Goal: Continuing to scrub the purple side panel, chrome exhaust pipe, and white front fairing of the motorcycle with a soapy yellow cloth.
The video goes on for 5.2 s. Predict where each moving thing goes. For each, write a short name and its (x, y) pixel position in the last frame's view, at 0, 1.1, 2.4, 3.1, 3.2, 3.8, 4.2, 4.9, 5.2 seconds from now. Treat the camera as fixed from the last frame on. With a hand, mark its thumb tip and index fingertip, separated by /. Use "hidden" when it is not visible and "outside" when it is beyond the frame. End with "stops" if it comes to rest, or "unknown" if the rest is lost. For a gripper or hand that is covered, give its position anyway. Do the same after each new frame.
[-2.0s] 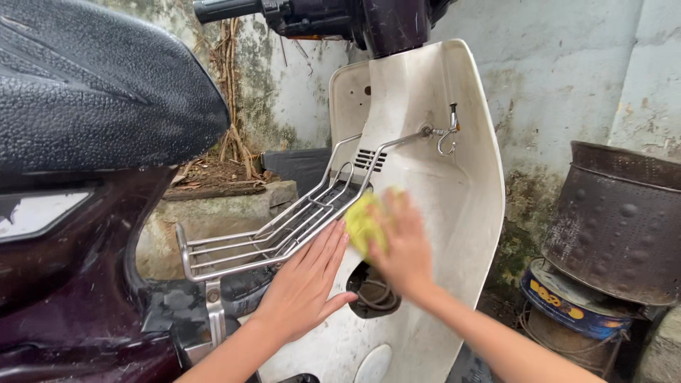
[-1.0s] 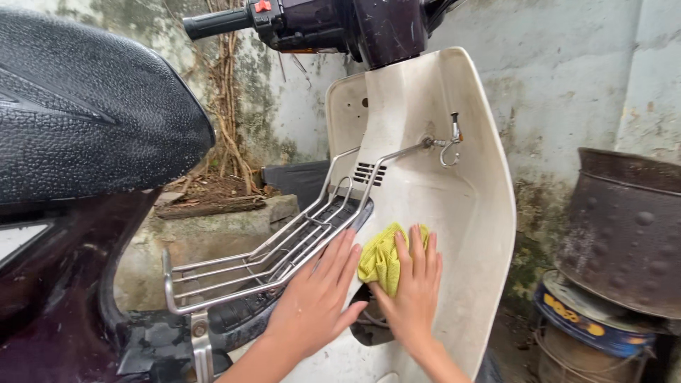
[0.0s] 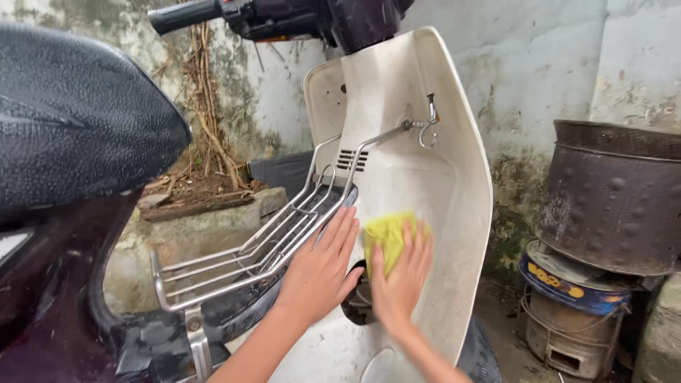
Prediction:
yellow cloth: (393, 237) (438, 179) (393, 330) (383, 382) (385, 364) (366, 353) (360, 350) (380, 358) (353, 373)
left hand: (363, 269)/(357, 219) (364, 277)/(364, 230) (358, 347)/(376, 303) outside/(369, 336) outside/(368, 335) outside/(352, 340) outside/(347, 341) outside/(341, 325) outside/(338, 324)
right hand: (378, 246)/(408, 219) (438, 187)/(435, 163) (379, 350)/(389, 318) outside/(385, 368) (371, 381)/(381, 348) outside/(346, 349) (341, 372)/(346, 341) (376, 375)/(384, 346) outside/(333, 373)

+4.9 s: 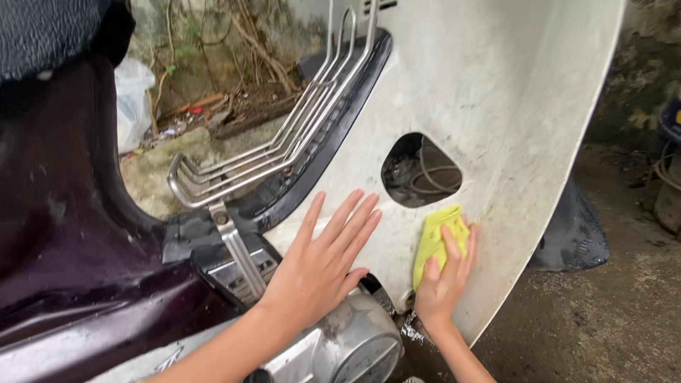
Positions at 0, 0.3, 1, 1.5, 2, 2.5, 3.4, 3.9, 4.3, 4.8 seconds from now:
yellow cloth: (439, 240) (409, 256) (422, 218) (398, 223) (428, 244) (418, 261) (426, 239) (428, 236) (420, 235) (419, 245)
left hand: (370, 273)/(383, 210) (375, 279)/(378, 209) (367, 280)/(376, 214) (363, 281)/(361, 212) (372, 273)/(385, 212) (377, 269)/(396, 226) (375, 280)/(388, 232) (379, 288)/(414, 242) (388, 284)/(405, 236) (389, 279)/(396, 231)
right hand: (435, 258)/(445, 228) (403, 284)/(387, 257) (403, 234)/(406, 199) (382, 250)/(373, 216) (415, 263)/(427, 230) (401, 285)/(408, 250) (394, 277)/(411, 237) (419, 257)/(423, 226) (410, 245)/(435, 235) (409, 242)/(420, 245)

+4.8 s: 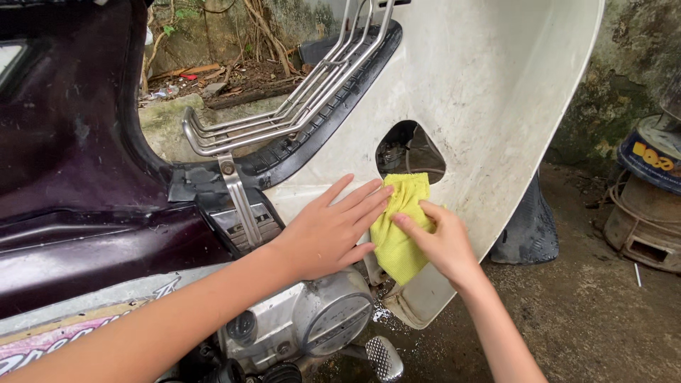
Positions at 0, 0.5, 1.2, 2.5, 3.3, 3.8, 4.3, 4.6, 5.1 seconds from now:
yellow cloth: (402, 223) (371, 168) (394, 220) (411, 226) (412, 250) (418, 234) (424, 219) (409, 236) (486, 88)
left hand: (374, 245)/(386, 203) (366, 186)/(348, 179) (361, 228)/(377, 184) (355, 243)/(379, 191) (359, 243)/(384, 193) (358, 244)/(386, 197) (359, 244)/(384, 196) (356, 244)/(384, 198) (385, 241)/(405, 206)
right hand: (394, 219)/(403, 224) (373, 145)/(385, 142) (403, 190)/(408, 191) (385, 241)/(414, 209) (385, 264)/(410, 234) (399, 236)/(431, 206) (412, 214)/(442, 194) (388, 246)/(409, 214) (464, 84)/(540, 65)

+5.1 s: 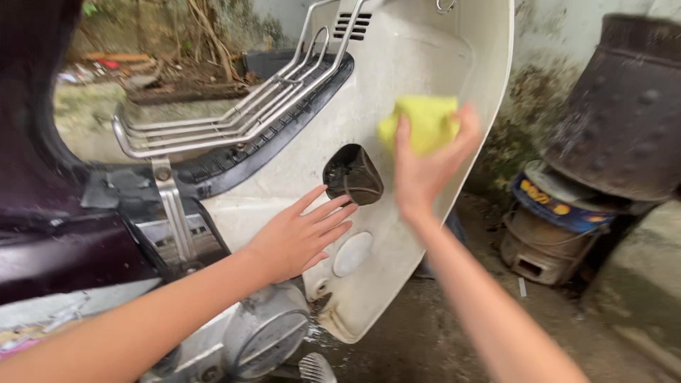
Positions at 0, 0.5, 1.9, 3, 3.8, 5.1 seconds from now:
yellow cloth: (421, 123) (439, 141) (391, 247) (410, 227) (393, 254) (374, 289)
left hand: (326, 257)/(347, 223) (348, 258)/(364, 228) (337, 265)/(362, 237) (332, 269)/(356, 241) (334, 269)/(351, 240) (330, 263)/(343, 240)
right hand: (404, 117)/(462, 111) (425, 176)/(429, 152) (381, 290)/(382, 245) (387, 267)/(415, 216) (389, 285)/(384, 273) (364, 332)/(352, 307)

